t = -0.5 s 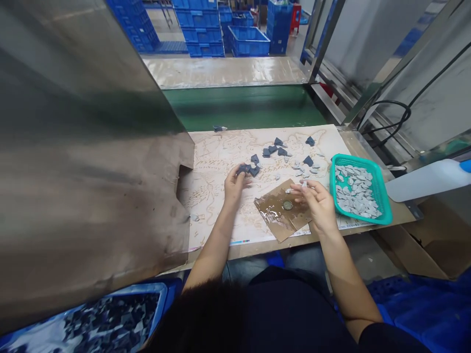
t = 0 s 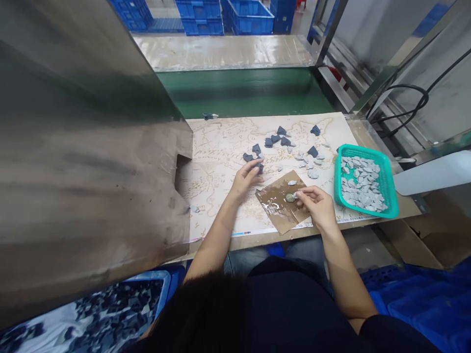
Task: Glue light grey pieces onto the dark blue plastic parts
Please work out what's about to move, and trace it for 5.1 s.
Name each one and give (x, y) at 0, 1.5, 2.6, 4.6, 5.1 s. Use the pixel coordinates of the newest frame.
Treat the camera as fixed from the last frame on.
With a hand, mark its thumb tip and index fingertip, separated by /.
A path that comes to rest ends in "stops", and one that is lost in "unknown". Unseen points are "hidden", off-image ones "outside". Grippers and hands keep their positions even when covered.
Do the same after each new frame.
dark blue plastic part: (259, 169) (271, 178) (268, 109) hidden hidden
light grey plastic piece: (296, 195) (285, 174) (273, 105) hidden hidden
left hand: (259, 168)/(262, 161) (277, 181)/(270, 171) (255, 168)/(257, 157) (254, 163)/(249, 154) (257, 163)/(253, 148)
right hand: (294, 192)/(297, 193) (289, 164)/(295, 180) (273, 101)/(274, 107) unknown

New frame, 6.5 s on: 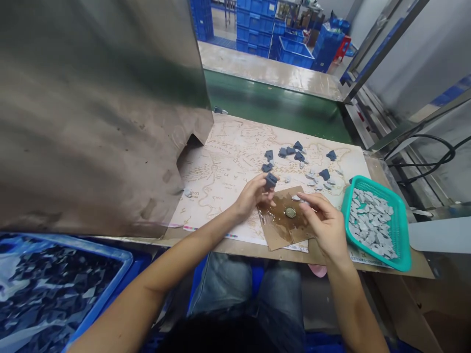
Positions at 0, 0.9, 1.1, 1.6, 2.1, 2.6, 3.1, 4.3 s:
dark blue plastic part: (271, 180) (274, 188) (274, 185) (271, 180) (268, 182) (280, 197) (278, 201) (272, 202)
light grey plastic piece: (297, 198) (290, 211) (293, 209) (290, 212) (291, 205) (284, 199) (282, 195) (275, 202)
left hand: (270, 179)/(276, 180) (279, 195)/(280, 180) (276, 186)/(282, 172) (274, 180)/(275, 170) (277, 187)/(276, 180) (277, 199)/(291, 194) (288, 210)/(295, 207) (284, 208)/(286, 208)
right hand: (299, 202)/(295, 195) (294, 211)/(289, 207) (295, 211)/(292, 209) (292, 212)/(289, 214) (299, 206)/(299, 204) (296, 205)/(296, 201) (304, 201)/(298, 198) (296, 207)/(285, 210)

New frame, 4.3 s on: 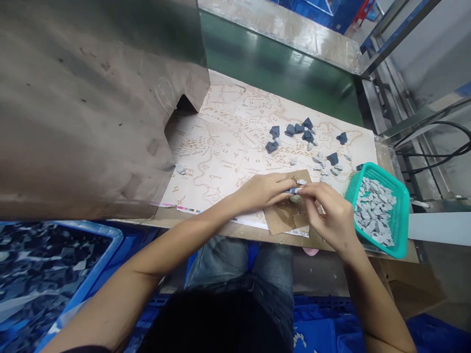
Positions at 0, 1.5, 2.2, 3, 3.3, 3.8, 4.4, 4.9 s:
dark blue plastic part: (292, 191) (283, 66) stops
light grey plastic piece: (298, 191) (289, 62) (289, 62) (289, 62) (289, 62) (289, 62) (289, 62) hidden
dark blue plastic part: (272, 147) (272, 147) (266, 147) (258, 147) (267, 157) (270, 154) (268, 155) (266, 159)
light grey plastic piece: hidden hidden hidden (368, 192) (341, 189) (314, 190) (301, 191) (297, 196)
left hand: (292, 194)/(292, 193) (276, 157)/(283, 139) (277, 151)/(280, 148) (264, 150)/(264, 139) (273, 160)/(274, 149) (274, 158)/(277, 148) (267, 148)/(276, 145) (269, 151)/(272, 154)
right hand: (308, 195)/(296, 197) (324, 110)/(322, 107) (358, 210)/(361, 211) (374, 189)/(367, 186) (345, 193)/(343, 187) (307, 192)/(308, 190) (298, 193)/(298, 187) (298, 197)/(294, 192)

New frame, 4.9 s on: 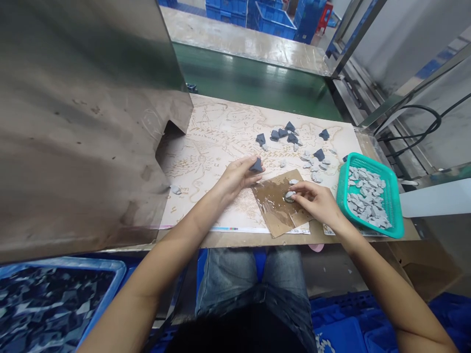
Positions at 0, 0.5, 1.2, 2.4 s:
dark blue plastic part: (256, 166) (257, 167) (261, 167) (270, 175)
light grey plastic piece: (291, 195) (291, 194) (291, 195) (294, 178)
left hand: (257, 157)/(260, 159) (259, 153)/(264, 158) (267, 158)/(264, 162) (278, 183)/(280, 171)
right hand: (292, 195)/(288, 192) (291, 193)/(287, 190) (288, 191)/(293, 197) (298, 171)/(304, 181)

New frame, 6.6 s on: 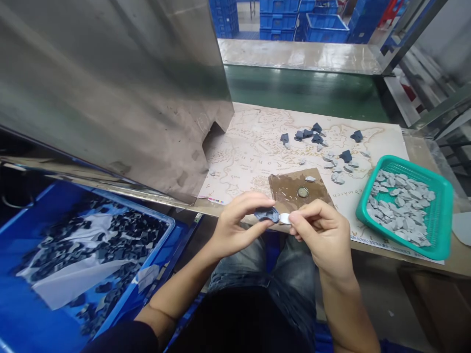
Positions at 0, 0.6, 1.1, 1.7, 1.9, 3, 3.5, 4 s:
dark blue plastic part: (266, 215) (255, 208) (295, 229) (311, 83) (317, 96) stops
light grey plastic piece: (285, 219) (269, 210) (305, 230) (315, 82) (321, 99) stops
bunch of dark blue plastic parts: (309, 133) (309, 133) (309, 133) (309, 133) (309, 133) (309, 139) (320, 137) (313, 142)
left hand: (271, 220)/(278, 204) (263, 213)/(268, 200) (243, 192)/(247, 184) (246, 192)/(250, 182) (247, 193)/(251, 182) (301, 147)/(299, 129) (325, 142)/(326, 123) (321, 135)/(328, 138)
right hand: (286, 212)/(293, 221) (271, 206)/(280, 213) (306, 229)/(312, 238) (321, 97)/(317, 99) (328, 111)/(326, 115) (325, 150)/(321, 144) (341, 129)/(335, 124) (316, 153)/(317, 150)

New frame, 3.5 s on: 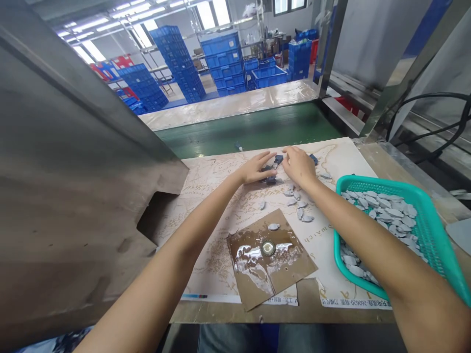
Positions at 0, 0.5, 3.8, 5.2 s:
left hand: (277, 175)/(275, 154) (274, 166)/(284, 165) outside outside/(49, 346)
right hand: (287, 158)/(282, 153) (273, 187)/(274, 182) outside (35, 193)/(35, 179)

